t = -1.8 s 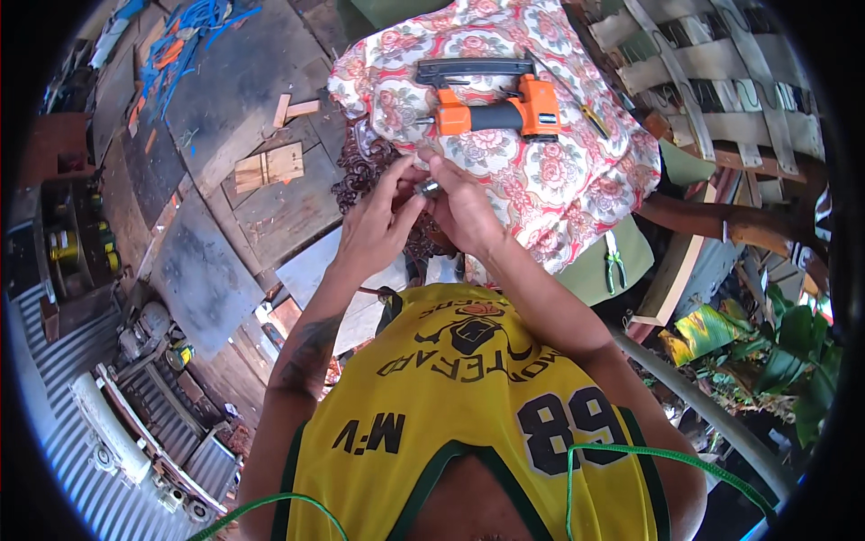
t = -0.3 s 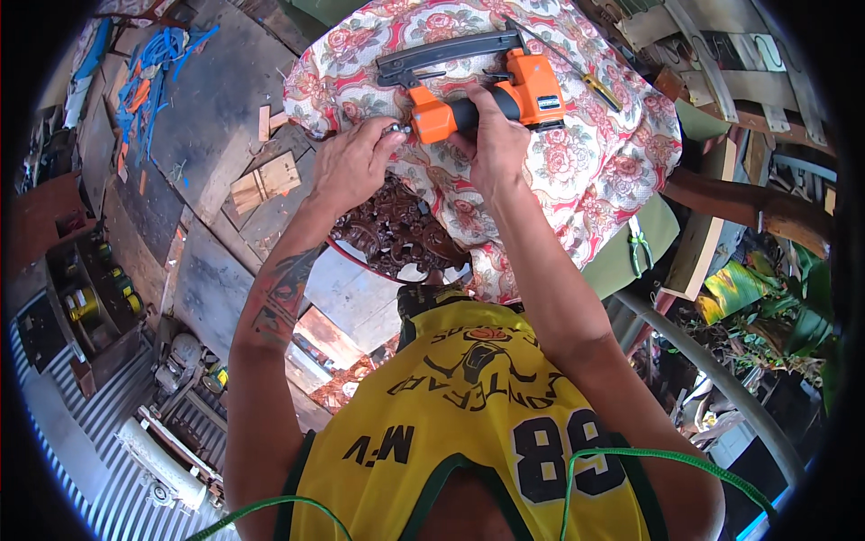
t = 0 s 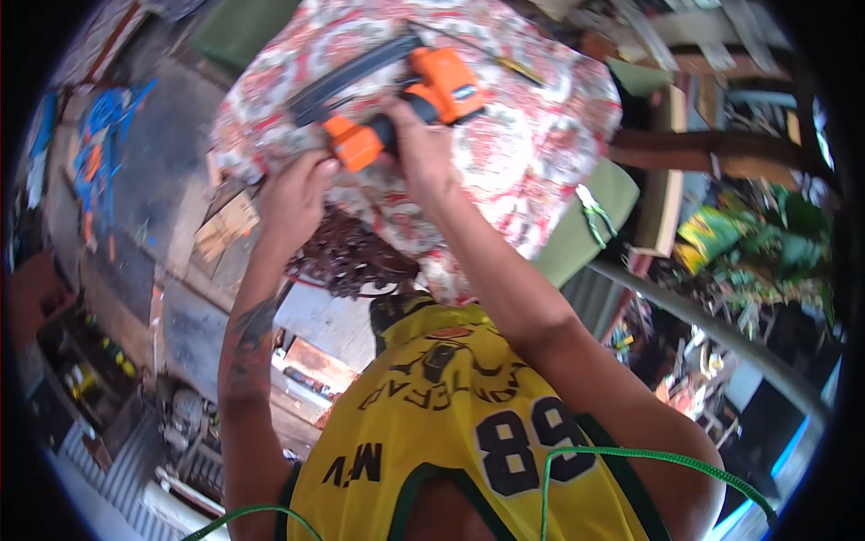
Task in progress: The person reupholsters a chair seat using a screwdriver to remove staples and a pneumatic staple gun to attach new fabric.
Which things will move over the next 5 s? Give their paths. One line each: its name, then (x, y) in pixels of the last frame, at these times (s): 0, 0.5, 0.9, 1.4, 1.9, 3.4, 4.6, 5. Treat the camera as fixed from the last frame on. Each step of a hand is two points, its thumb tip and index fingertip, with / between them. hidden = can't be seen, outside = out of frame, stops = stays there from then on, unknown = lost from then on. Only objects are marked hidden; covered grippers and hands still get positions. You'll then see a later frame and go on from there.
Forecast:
orange pneumatic staple gun: (399, 105) (532, 148) (704, 263) (689, 285) (677, 245) (591, 166) (579, 166) (579, 167)
red air hose with metal coupler: (318, 284) (443, 263) (582, 342) (613, 325) (627, 282) (613, 258) (610, 261) (604, 265)
left hand: (332, 167)/(329, 160) (467, 269)/(452, 251) (561, 363)/(572, 321) (505, 137)/(521, 109) (553, 221)/(550, 180) (563, 220)/(562, 195) stops
right hand: (388, 100)/(395, 111) (504, 136)/(494, 139) (706, 279)/(693, 268) (668, 326)/(669, 291) (662, 285)/(659, 257) (591, 189)/(586, 176) (580, 189)/(575, 175) (577, 187)/(573, 175)

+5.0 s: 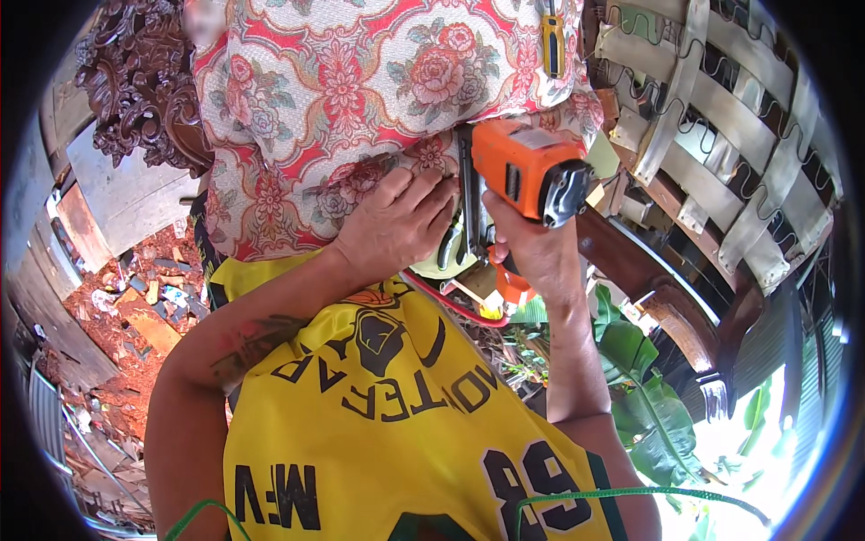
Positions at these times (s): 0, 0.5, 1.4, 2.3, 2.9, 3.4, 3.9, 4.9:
orange pneumatic staple gun: (520, 183) (517, 189) (506, 187) (522, 237) (492, 311) (456, 327) (446, 344) (525, 350)
red air hose with metal coupler: (457, 306) (464, 296) hidden (470, 294) hidden hidden hidden (340, 303)
left hand: (433, 223)/(444, 197) (432, 114)/(450, 65) (451, 84)/(500, 45) (466, 64)/(500, 37) (462, 110)/(503, 26) (367, 170)/(415, 126) (336, 190)/(368, 166) (349, 378)/(340, 374)
right hand: (488, 199)/(491, 181) (481, 205)/(488, 177) (463, 250)/(483, 210) (475, 272)/(481, 245) (439, 337)/(455, 307) (392, 353)/(410, 317) (379, 365)/(395, 343) (532, 345)/(512, 304)

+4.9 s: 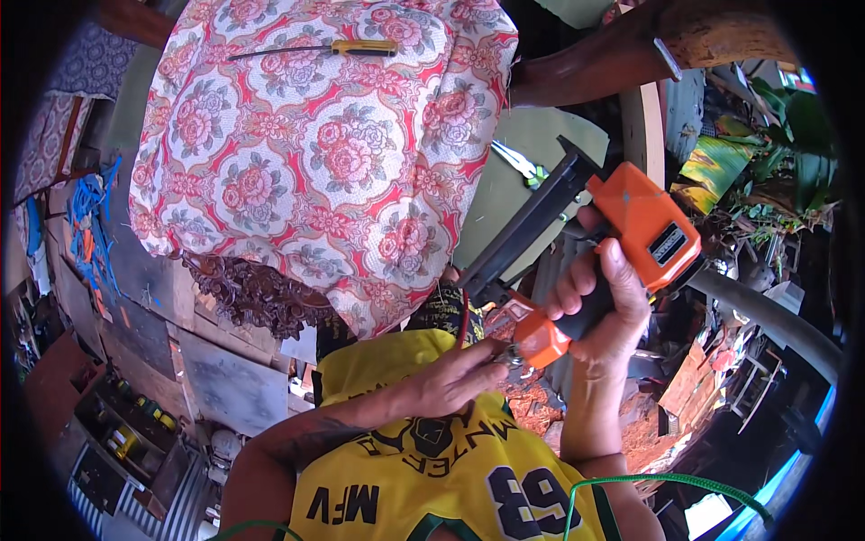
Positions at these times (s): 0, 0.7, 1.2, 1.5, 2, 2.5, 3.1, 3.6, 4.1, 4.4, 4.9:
orange pneumatic staple gun: (595, 257) (265, 155) (273, 151) (280, 140) (272, 117) stops
red air hose with metal coupler: (466, 318) (251, 279) (307, 335) (318, 325) (272, 269) (275, 262) (230, 334) (205, 304) (170, 278) (181, 184) (187, 142)
left hand: (502, 371)/(505, 371) (254, 277)/(251, 257) (270, 268)/(270, 255) (274, 266)/(274, 256) (276, 250)/(265, 239) (278, 245)/(264, 233) (137, 298)/(145, 278) (137, 251)/(139, 217) (232, 347)/(241, 325) (223, 304)/(225, 287) (206, 238)/(205, 231)
right hand: (617, 241)/(583, 213) (251, 131)/(257, 141) (252, 129)/(252, 147) (292, 189)/(306, 196) (525, 179)/(527, 150) (490, 195)/(485, 176) (426, 230)/(412, 212) (273, 382)/(271, 349) (127, 255)/(145, 270) (167, 27)/(172, 49) (184, 17)/(188, 26)

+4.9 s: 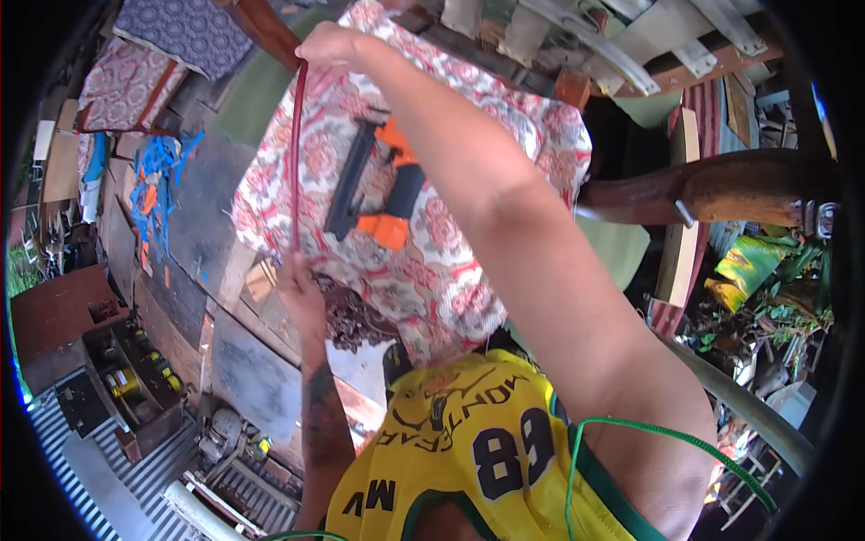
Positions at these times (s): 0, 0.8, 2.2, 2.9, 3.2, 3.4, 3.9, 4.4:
red air hose with metal coupler: (296, 169) (278, 164) stops
yellow-handled screwdriver: (455, 137) (455, 137) (570, 228) (536, 218) (531, 217) (527, 216) (532, 218) (536, 223)
left hand: (298, 255)/(295, 247) (419, 207)/(390, 186) (525, 229)/(517, 210) (535, 200)/(545, 209) (536, 199)/(548, 207) (535, 199)/(550, 207) (533, 202)/(548, 214) (527, 204)/(541, 212)
right hand: (307, 54)/(309, 62) (543, 238)/(543, 221) (595, 271)/(590, 270) (565, 275)/(562, 246) (557, 275)/(559, 247) (550, 269)/(554, 246) (548, 274)/(553, 257) (536, 284)/(544, 251)

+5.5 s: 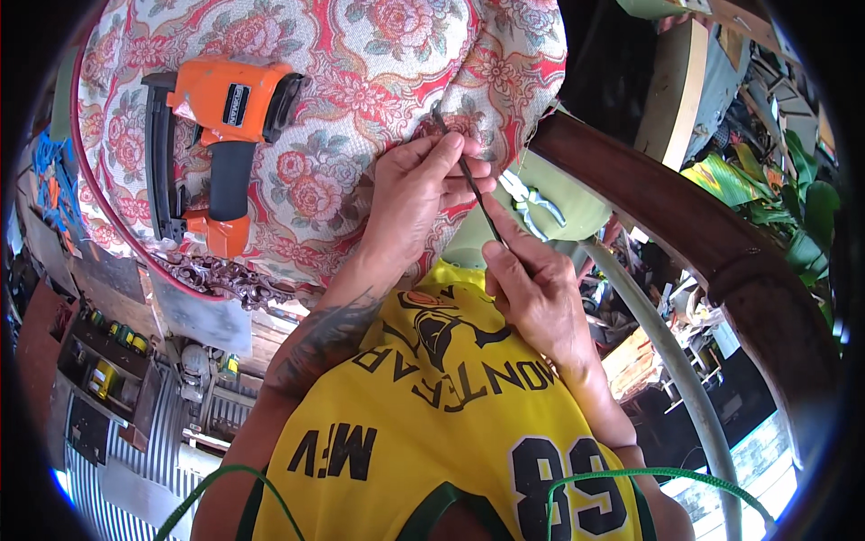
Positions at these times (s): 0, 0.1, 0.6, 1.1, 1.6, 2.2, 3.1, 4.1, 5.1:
yellow-handled screwdriver: (480, 203) (479, 202) (479, 197) (486, 203) (495, 199) (493, 218) (424, 140) (426, 145) (441, 137)
green-handled long-nose pliers: (530, 202) (530, 202) (530, 202) (530, 202) (530, 202) (530, 202) (553, 260) (500, 185) (448, 172)
left hand: (453, 137)/(476, 151) (453, 135)/(477, 148) (457, 134)/(482, 148) (457, 133)/(476, 148) (459, 125)/(474, 140) (460, 126)/(474, 140) (422, 161)/(427, 178) (429, 170)/(420, 183) (447, 171)/(436, 178)
right hand: (486, 254)/(485, 207) (487, 248)/(484, 202) (485, 250)/(487, 206) (496, 237)/(480, 196) (517, 216)/(482, 183) (514, 214)/(466, 221) (541, 269)/(550, 281) (498, 199)/(529, 224) (467, 159)/(541, 195)

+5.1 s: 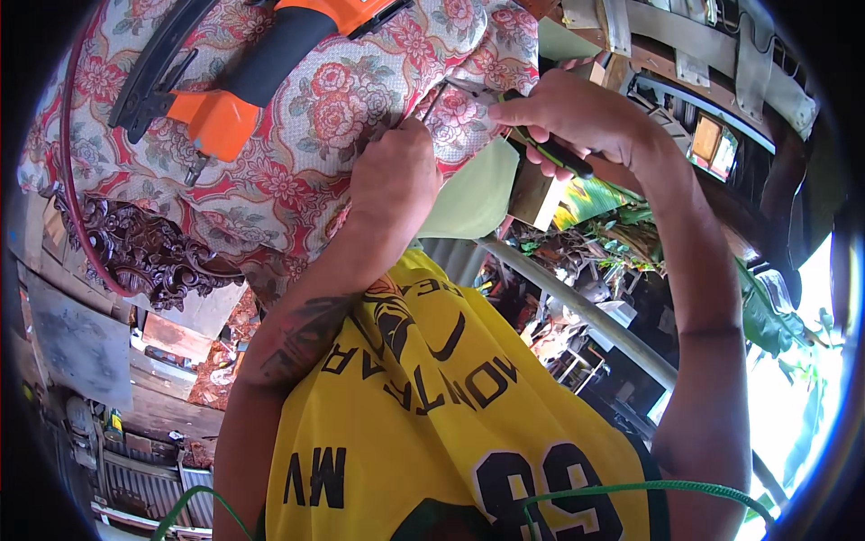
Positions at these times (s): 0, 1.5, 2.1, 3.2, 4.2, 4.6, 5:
yellow-handled screwdriver: (427, 111) (417, 104) (410, 107) (406, 126) (411, 120) (414, 126) (363, 161)
green-handled long-nose pliers: (514, 105) (472, 142) (464, 142) (499, 129) (456, 147) (465, 160) (477, 208)
left hand: (428, 141)/(410, 149) (422, 123)/(404, 133) (412, 124)/(394, 134) (398, 157)/(377, 158) (402, 151)/(395, 150) (407, 158)/(392, 153) (365, 198)/(356, 181)
right hand: (493, 113)/(546, 142) (461, 155)/(472, 192) (456, 152)/(461, 193) (483, 129)/(523, 171) (446, 164)/(461, 184) (453, 184)/(464, 193) (465, 217)/(475, 228)

